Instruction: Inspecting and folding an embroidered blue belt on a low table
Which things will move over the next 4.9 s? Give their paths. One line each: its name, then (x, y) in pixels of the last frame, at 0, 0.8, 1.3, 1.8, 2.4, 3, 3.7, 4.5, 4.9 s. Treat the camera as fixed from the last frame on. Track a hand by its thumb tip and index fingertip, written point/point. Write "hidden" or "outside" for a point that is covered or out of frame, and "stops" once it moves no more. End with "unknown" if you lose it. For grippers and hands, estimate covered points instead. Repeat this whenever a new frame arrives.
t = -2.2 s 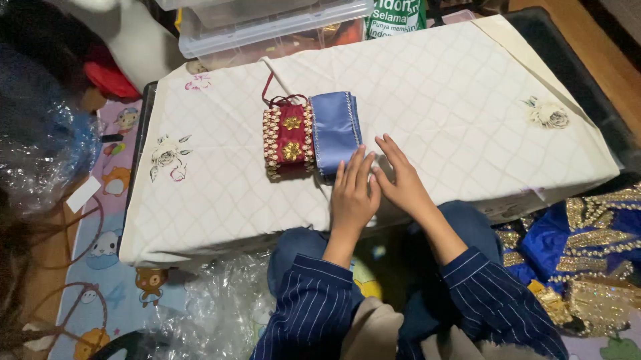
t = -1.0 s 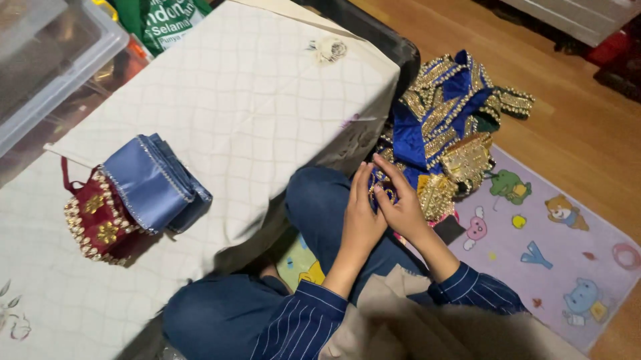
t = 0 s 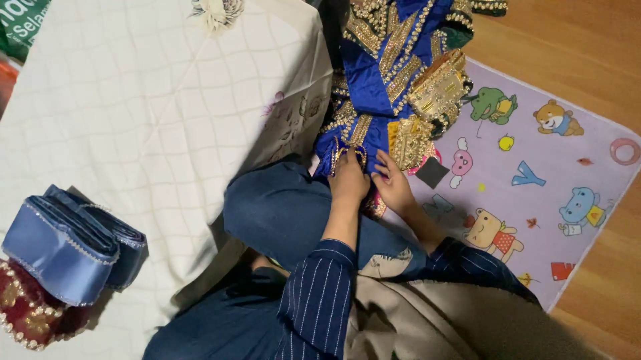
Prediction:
royal blue velvet belt with gold embroidery: (348, 156) (352, 155) (351, 161) (372, 171) (373, 155) (354, 146) (232, 180) (133, 197) (61, 178)
left hand: (367, 179)/(353, 149) (373, 173)/(354, 156) (368, 168)/(358, 157) (362, 144)/(348, 137) (374, 134)/(367, 135) (326, 147)/(315, 117) (275, 224)/(266, 223) outside outside/(43, 171)
right hand: (372, 177)/(379, 150) (373, 174)/(380, 158) (364, 168)/(365, 166) (384, 163)/(379, 169) (394, 148)/(396, 158) (377, 140)/(366, 140) (231, 181)/(232, 176) (308, 175)/(275, 165) (16, 145)/outside

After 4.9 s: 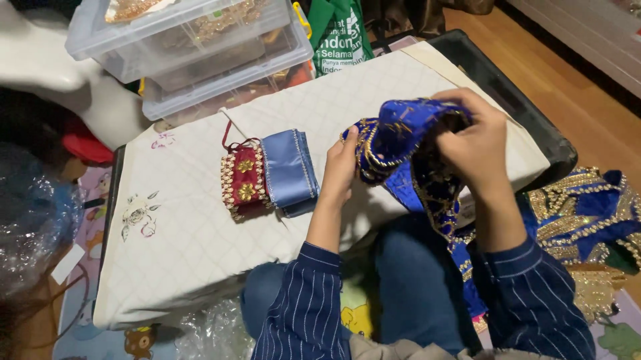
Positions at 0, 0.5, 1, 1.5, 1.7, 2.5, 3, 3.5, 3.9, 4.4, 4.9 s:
royal blue velvet belt with gold embroidery: (406, 150) (360, 145) (355, 138) (359, 141) (359, 137) (349, 139) (357, 145) (386, 161) (381, 68) (322, 105) (330, 118)
left hand: (354, 126)/(362, 137) (299, 119)/(319, 112) (342, 147)/(337, 113) (313, 122)/(312, 115) (319, 125)/(313, 115) (307, 168)/(291, 135) (369, 160)/(365, 146) (324, 121)/(320, 119) (323, 116)/(314, 111) (337, 138)/(305, 97) (322, 136)/(326, 124)
right hand: (431, 126)/(425, 100) (365, 118)/(373, 115) (354, 148)/(365, 143) (376, 152)/(386, 146) (377, 148)/(394, 148) (366, 148)/(386, 154) (365, 161)/(381, 158) (471, 214)/(468, 191) (526, 89)/(534, 68) (337, 130)/(334, 125) (348, 94)/(348, 104)

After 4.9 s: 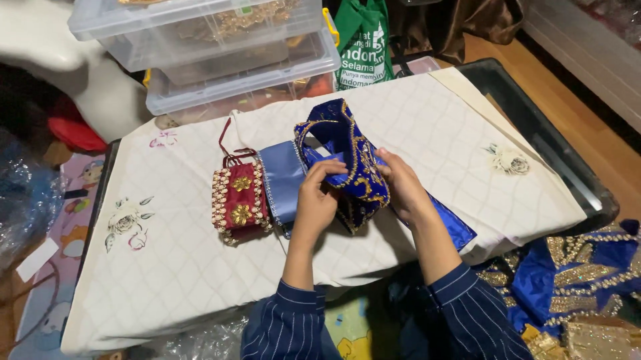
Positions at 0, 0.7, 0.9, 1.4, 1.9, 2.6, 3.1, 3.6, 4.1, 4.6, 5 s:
royal blue velvet belt with gold embroidery: (353, 165) (364, 160) (367, 156) (372, 169) (365, 174) (359, 181) (371, 178) (363, 172) (368, 176) (366, 187) (373, 180)
left hand: (341, 183)/(348, 174) (362, 201)/(343, 191) (350, 179)/(354, 169) (336, 143)/(338, 145) (355, 192)/(335, 136) (345, 166)/(345, 172) (372, 185)/(369, 183) (354, 176)/(349, 182) (350, 163)/(351, 180) (361, 188)/(357, 179) (371, 183)/(359, 169)
right hand: (379, 145)/(373, 150) (386, 146)/(401, 126) (396, 161)/(415, 140) (386, 184)/(384, 162) (403, 161)/(382, 144) (341, 227)/(353, 199) (379, 165)/(385, 171) (386, 174)/(383, 180) (401, 178)/(402, 194) (384, 192)/(383, 181) (386, 172)/(383, 176)

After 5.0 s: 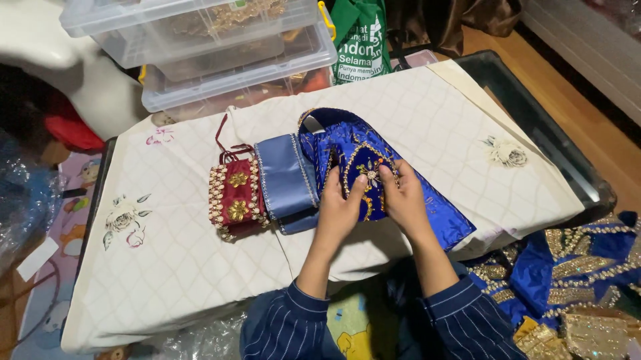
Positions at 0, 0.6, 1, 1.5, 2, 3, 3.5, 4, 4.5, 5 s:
royal blue velvet belt with gold embroidery: (369, 175) (363, 178) (365, 177) (366, 173) (366, 179) (367, 178) (363, 183) (360, 188) (359, 181) (361, 173)
left hand: (366, 178)/(354, 165) (347, 170)/(337, 156) (363, 173)/(337, 161) (368, 181)/(335, 173) (346, 175)/(345, 176) (358, 182)/(353, 175) (350, 179)/(345, 172) (347, 181)/(342, 176) (343, 175)/(336, 165) (354, 178)/(333, 167)
right hand: (381, 167)/(379, 171) (373, 176)/(374, 182) (371, 172)/(366, 180) (371, 171)/(366, 170) (361, 182)/(360, 190) (363, 175)/(368, 198) (391, 170)/(378, 192) (387, 189)/(355, 186) (382, 180)/(366, 195) (367, 172)/(367, 191)

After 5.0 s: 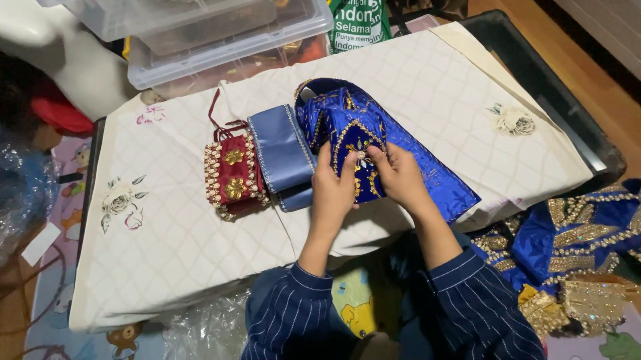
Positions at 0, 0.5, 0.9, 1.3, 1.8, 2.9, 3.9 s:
royal blue velvet belt with gold embroidery: (361, 148) (361, 161) (361, 170) (366, 178) (365, 148) (365, 160) (360, 166)
left hand: (353, 153)/(332, 142) (338, 152)/(337, 146) (343, 153)/(342, 150) (342, 156)/(345, 145) (319, 132)/(344, 126) (369, 170)/(348, 138) (337, 153)/(340, 138)
right hand: (367, 147)/(368, 167) (366, 171)/(378, 191) (377, 169)/(350, 161) (369, 185)/(359, 176) (371, 174)/(370, 170) (385, 131)/(381, 136) (368, 134)/(366, 164)

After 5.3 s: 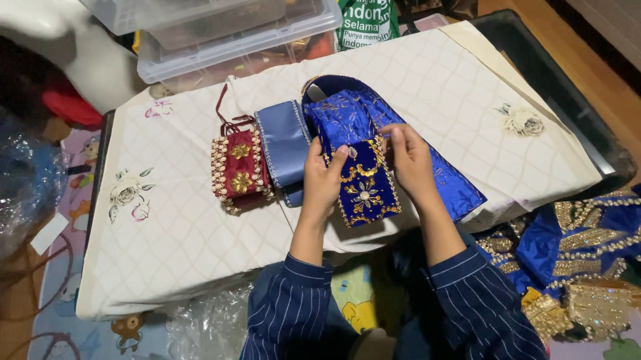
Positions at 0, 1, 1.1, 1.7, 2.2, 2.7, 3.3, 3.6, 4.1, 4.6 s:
royal blue velvet belt with gold embroidery: (365, 166) (365, 175) (366, 172) (364, 175) (363, 148) (358, 143) (365, 148) (360, 149) (359, 158) (358, 165)
left hand: (347, 147)/(338, 133) (336, 149)/(335, 132) (337, 150)/(333, 130) (344, 157)/(328, 124) (338, 152)/(332, 139) (343, 142)/(332, 126) (360, 151)/(343, 127) (348, 143)/(337, 124) (355, 150)/(337, 126) (343, 149)/(340, 133)
right hand: (395, 130)/(380, 130) (367, 184)/(362, 166) (369, 189)/(365, 170) (375, 176)/(361, 166) (372, 169)/(373, 169) (367, 164)/(370, 166) (382, 133)/(371, 131) (375, 141)/(370, 133) (383, 133)/(364, 139) (370, 137)/(369, 166)

